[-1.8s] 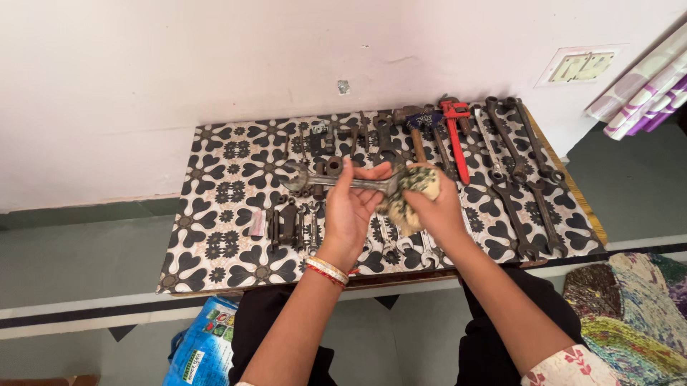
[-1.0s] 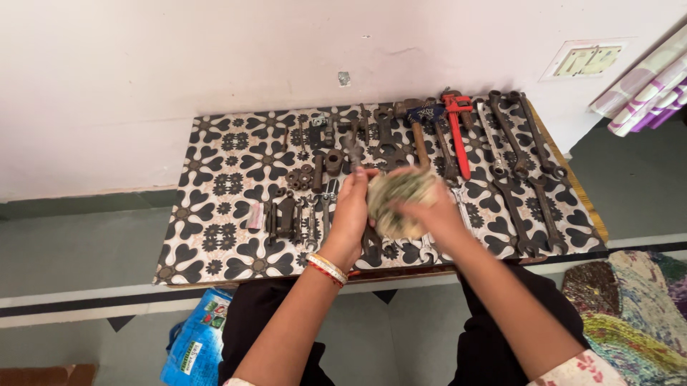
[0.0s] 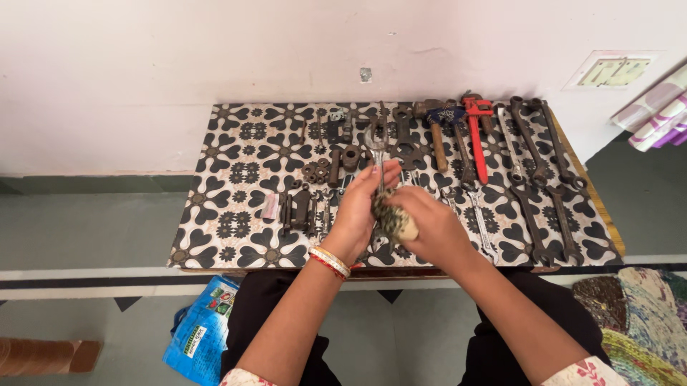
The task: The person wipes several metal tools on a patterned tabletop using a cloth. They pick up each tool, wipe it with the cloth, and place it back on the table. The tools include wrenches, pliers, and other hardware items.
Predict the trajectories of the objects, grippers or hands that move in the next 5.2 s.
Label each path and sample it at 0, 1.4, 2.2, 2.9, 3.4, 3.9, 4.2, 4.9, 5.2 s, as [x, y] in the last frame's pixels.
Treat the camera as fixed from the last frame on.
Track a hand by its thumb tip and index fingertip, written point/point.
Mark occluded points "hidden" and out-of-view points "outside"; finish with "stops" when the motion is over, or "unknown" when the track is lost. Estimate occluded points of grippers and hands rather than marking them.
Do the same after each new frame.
large steel open-ended wrench: [381, 182] [363, 185] [364, 188] [379, 194] [377, 205] [390, 211] [398, 209] [399, 200] [400, 197]
cream and green patterned cloth: [395, 220] [381, 227] [409, 195] [451, 164] [421, 181] [459, 164] [434, 183] [448, 183] [437, 184]
left hand: [375, 168]/[396, 163] [357, 164]/[372, 164] [365, 169]/[378, 166] [394, 177]/[392, 180] [404, 203]/[396, 191] [398, 178]/[417, 195] [405, 178]/[413, 202] [420, 173]/[428, 199] [405, 169]/[407, 199]
right hand: [393, 230]/[390, 201] [390, 239]/[378, 209] [403, 207]/[411, 174] [441, 173]/[457, 147] [418, 191]/[426, 163] [449, 161]/[468, 146] [418, 188]/[428, 164] [429, 185]/[443, 163] [427, 197]/[439, 168]

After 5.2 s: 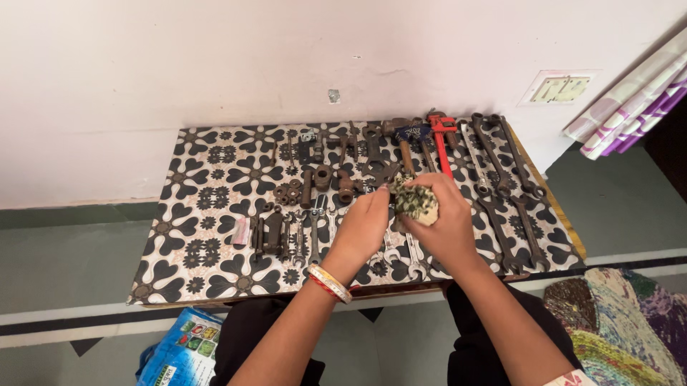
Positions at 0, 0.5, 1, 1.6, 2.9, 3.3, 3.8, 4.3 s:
large steel open-ended wrench: [378, 214] [375, 232] [371, 234] [361, 211] [345, 208] [350, 206] [339, 200] [330, 201]
cream and green patterned cloth: [413, 202] [409, 205] [392, 220] [375, 236] [352, 274] [350, 287] [367, 252] [396, 222]
left hand: [382, 188]/[385, 216] [387, 186]/[403, 204] [373, 182]/[391, 203] [352, 171]/[377, 183] [332, 166]/[355, 172] [337, 162]/[363, 162] [319, 156]/[352, 154] [299, 157]/[330, 161]
right hand: [404, 214]/[414, 186] [393, 217]/[408, 187] [386, 232]/[387, 200] [375, 244]/[367, 215] [361, 269]/[351, 251] [357, 283]/[346, 273] [369, 262]/[358, 238] [383, 221]/[385, 204]

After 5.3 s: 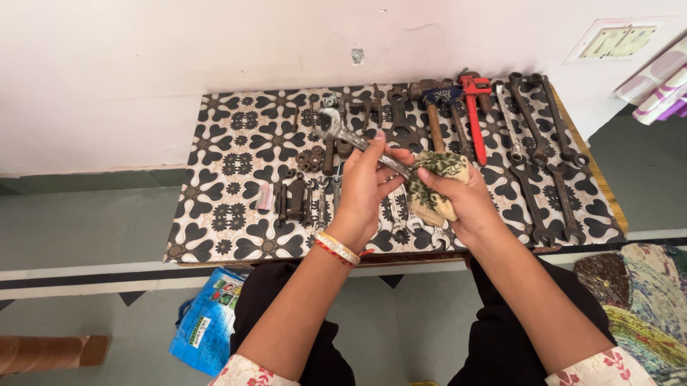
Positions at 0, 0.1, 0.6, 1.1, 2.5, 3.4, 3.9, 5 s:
large steel open-ended wrench: [378, 155] [376, 158] [374, 164] [378, 160] [360, 148] [361, 142] [336, 138] [370, 139]
cream and green patterned cloth: [437, 184] [440, 182] [451, 168] [460, 155] [446, 168] [414, 192] [420, 193] [408, 203]
left hand: [377, 137]/[387, 153] [384, 135]/[385, 159] [368, 132]/[408, 152] [425, 153]/[425, 148] [399, 148]/[396, 145] [391, 147]/[390, 132] [346, 128]/[356, 124] [372, 128]/[393, 137]
right hand: [422, 174]/[422, 162] [427, 170]/[430, 159] [444, 149]/[451, 143] [464, 134]/[461, 132] [444, 152]/[443, 147] [403, 183]/[402, 170] [409, 187]/[409, 174] [395, 189]/[394, 183]

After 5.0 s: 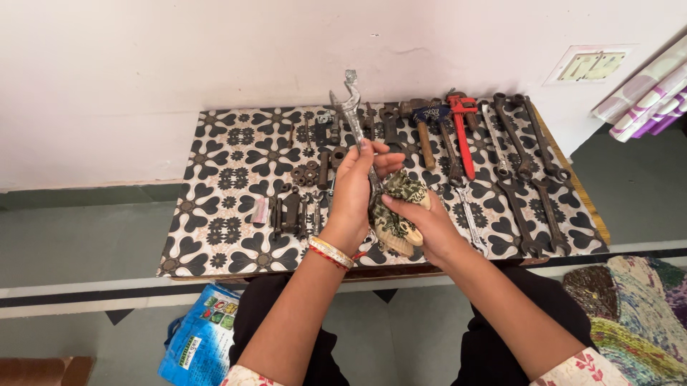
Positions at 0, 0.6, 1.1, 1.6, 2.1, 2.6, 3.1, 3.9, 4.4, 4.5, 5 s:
large steel open-ended wrench: [363, 152] [342, 153] [375, 174] [392, 174] [408, 200] [427, 211] [408, 212] [406, 211] [404, 210] [397, 211] [375, 204]
cream and green patterned cloth: [399, 213] [408, 199] [407, 205] [412, 194] [432, 174] [488, 149] [448, 163] [438, 166] [447, 172] [456, 167] [438, 181]
left hand: [364, 141]/[384, 150] [333, 145]/[358, 138] [342, 146]/[383, 154] [364, 147]/[407, 153] [396, 162]/[428, 183] [436, 196]/[440, 217] [413, 188]/[422, 208] [410, 194]/[403, 216] [415, 184]/[418, 210] [410, 185]/[412, 210] [402, 188]/[391, 206]
right hand: [387, 200]/[386, 194] [401, 182]/[397, 178] [395, 216]/[404, 184] [398, 201]/[406, 177] [419, 173]/[428, 155] [475, 135]/[490, 127] [438, 171]/[451, 145] [437, 176]/[432, 146] [448, 153]/[440, 156] [464, 143]/[453, 147] [449, 168]/[430, 161]

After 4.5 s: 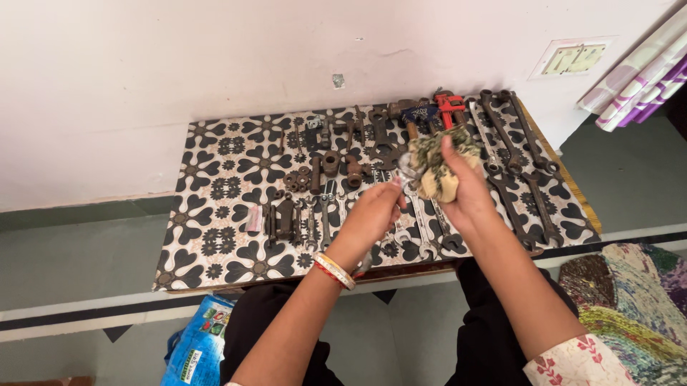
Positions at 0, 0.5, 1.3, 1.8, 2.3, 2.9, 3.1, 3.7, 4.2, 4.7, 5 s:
large steel open-ended wrench: [386, 209] [364, 203] [350, 210] [373, 213] [390, 216] [381, 216] [379, 211] [378, 216] [382, 206] stops
cream and green patterned cloth: [442, 163] [425, 177] [412, 197] [417, 189] [440, 170] [403, 196] [406, 192] [406, 190] [418, 176] [394, 201] [391, 213]
left hand: [397, 183]/[401, 208] [390, 186]/[380, 204] [385, 197]/[373, 211] [395, 198]/[381, 211] [402, 188]/[402, 207] [381, 186]/[384, 200] [387, 193]/[385, 198] [395, 204]/[384, 206] [389, 178]/[402, 188] [374, 164]/[401, 189] [381, 166]/[392, 184]
right hand: [448, 139]/[438, 143] [435, 164]/[417, 158] [414, 193]/[407, 174] [414, 186]/[414, 168] [435, 173]/[444, 143] [397, 207]/[396, 177] [403, 200]/[402, 171] [408, 199]/[404, 174] [412, 185]/[417, 159] [389, 207]/[390, 180] [388, 218]/[384, 192]

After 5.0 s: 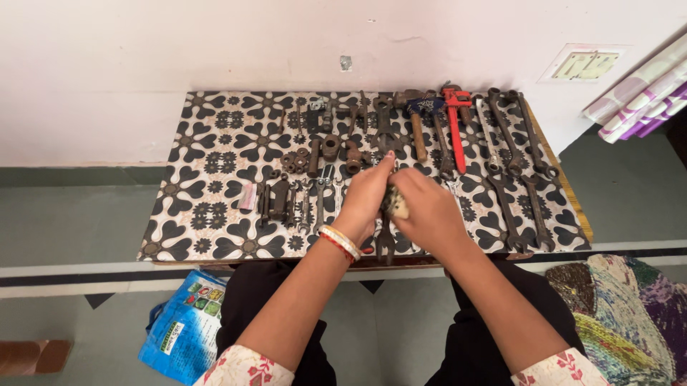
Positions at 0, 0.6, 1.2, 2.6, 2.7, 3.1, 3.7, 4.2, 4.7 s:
large steel open-ended wrench: [385, 202] [343, 170] [352, 172] [378, 155] [353, 151] [379, 162] [356, 149] [332, 152] [341, 162]
cream and green patterned cloth: [396, 204] [367, 234] [374, 219] [463, 163] [454, 166] [436, 170] [413, 188] [410, 199] [420, 183]
left hand: [389, 155]/[398, 175] [334, 130]/[348, 141] [355, 131]/[367, 145] [386, 141]/[400, 146] [361, 132]/[376, 130] [390, 147]/[404, 150] [346, 115]/[359, 140] [313, 109]/[326, 130] [321, 111]/[337, 122]
right hand: [392, 208]/[392, 182] [370, 241]/[361, 221] [361, 216]/[360, 204] [472, 143]/[475, 146] [463, 145]/[456, 148] [433, 148]/[427, 147] [405, 175]/[402, 164] [395, 203]/[398, 181] [421, 162]/[407, 163]

